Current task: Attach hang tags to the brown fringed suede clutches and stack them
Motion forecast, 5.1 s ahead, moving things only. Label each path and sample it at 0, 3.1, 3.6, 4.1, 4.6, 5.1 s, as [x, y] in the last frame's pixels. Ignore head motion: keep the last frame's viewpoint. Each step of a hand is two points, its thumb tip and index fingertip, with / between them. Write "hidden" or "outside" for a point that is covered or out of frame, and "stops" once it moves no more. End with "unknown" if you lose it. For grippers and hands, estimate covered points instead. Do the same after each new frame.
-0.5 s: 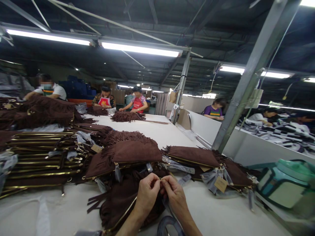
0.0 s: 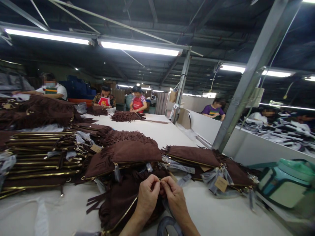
brown fringed suede clutch: [125, 199] [133, 208] [138, 190] [172, 168] [192, 155] [192, 155]
brown fringed suede clutch: [125, 156] [125, 156] [125, 156] [124, 154] [125, 180] [121, 199]
right hand: [162, 181]/[160, 188] [180, 221]/[177, 215] [168, 183]/[159, 175] unknown

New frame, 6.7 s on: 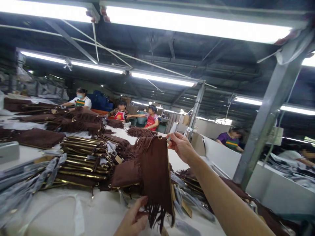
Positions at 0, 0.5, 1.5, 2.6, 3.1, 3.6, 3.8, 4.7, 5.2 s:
brown fringed suede clutch: [154, 176] [159, 175] [147, 179] [99, 177] [100, 177] [100, 182] [108, 181] [121, 181] [119, 176]
kraft paper hang tag: hidden [183, 229] [177, 221] hidden hidden hidden hidden hidden hidden
left hand: [147, 217]/[148, 199] [146, 201]/[149, 186] [133, 153]/[132, 151] [75, 144]/[72, 144] [68, 149]/[65, 152] [74, 155]/[78, 146] [79, 159]/[80, 153] [91, 163]/[92, 157] [85, 164]/[88, 157]
right hand: [170, 132]/[169, 137] [169, 134]/[167, 136] [156, 173]/[151, 165] [139, 162]/[142, 162] [138, 157]/[140, 163] [143, 156]/[145, 162] [147, 156]/[148, 163] [155, 162]/[154, 167] [153, 151]/[152, 157]

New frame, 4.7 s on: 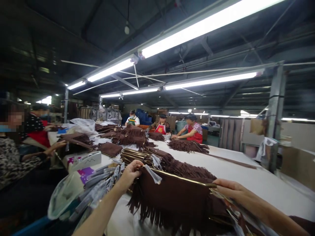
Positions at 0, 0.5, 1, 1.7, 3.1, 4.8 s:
brown fringed suede clutch: [172, 200] [170, 193] [165, 192] [164, 194] outside [184, 201]
left hand: [144, 173]/[143, 167] [139, 173]/[140, 167] [139, 166]/[136, 167] [136, 167]/[132, 170] outside [145, 173]/[149, 172]
right hand: [214, 187]/[213, 193] [207, 171]/[207, 178] [197, 166]/[199, 171] [201, 175]/[204, 181] outside [230, 200]/[231, 203]

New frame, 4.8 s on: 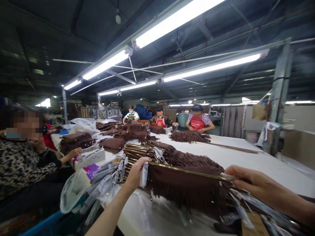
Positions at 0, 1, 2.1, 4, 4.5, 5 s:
brown fringed suede clutch: [185, 187] [183, 215] [184, 216] [140, 141] [173, 196] [178, 209]
kraft paper hang tag: hidden hidden hidden [160, 128] [190, 216] outside
left hand: [146, 164]/[150, 163] outside outside unknown
right hand: [228, 182]/[229, 185] outside outside [166, 112]/[165, 115] [205, 188]/[211, 195] [229, 235]/outside

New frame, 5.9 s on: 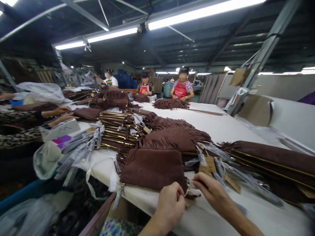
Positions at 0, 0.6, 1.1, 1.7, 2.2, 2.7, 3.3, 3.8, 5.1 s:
brown fringed suede clutch: [153, 169] [154, 169] [153, 169] [160, 167] [150, 180] [155, 171] [156, 174] [151, 174] [153, 173]
kraft paper hang tag: [184, 205] [180, 211] [172, 217] hidden hidden [221, 165] [211, 189] [200, 223] hidden
left hand: [179, 198]/[185, 200] [187, 195]/[184, 191] [187, 205]/[186, 198] [233, 207]/[214, 188] [225, 202]/[241, 172] [211, 162]/[219, 161] [199, 200]/[201, 205] [184, 186]/[189, 194] [191, 182]/[191, 187]
right hand: [194, 181]/[197, 186] [197, 181]/[201, 188] [201, 183]/[204, 189] [198, 163]/[192, 155] [201, 176]/[198, 175] [212, 176]/[206, 173] [211, 192]/[213, 200] [193, 197]/[192, 197] [191, 171]/[191, 173]

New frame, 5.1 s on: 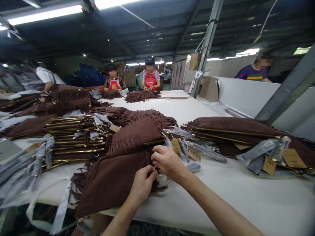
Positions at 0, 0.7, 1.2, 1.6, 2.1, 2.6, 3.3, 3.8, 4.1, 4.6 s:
kraft paper hang tag: hidden [160, 171] [157, 168] [156, 167] [158, 169] [160, 170] [157, 172] [152, 172] [156, 177] [158, 170]
left hand: [157, 173]/[157, 179] [154, 170]/[153, 178] [154, 171]/[154, 179] [154, 171]/[153, 179] [155, 173]/[155, 177] [152, 171]/[151, 177] [147, 171]/[145, 179] [146, 169]/[147, 175] [150, 173]/[152, 178] [150, 171]/[151, 176]
right hand: [155, 162]/[155, 165] [161, 180]/[158, 182] [160, 179]/[156, 183] [159, 177]/[156, 180] [157, 168]/[156, 171] [156, 182]/[154, 186] [156, 178]/[151, 178] [156, 177]/[154, 175] [162, 191]/[161, 189] [157, 178]/[158, 173]

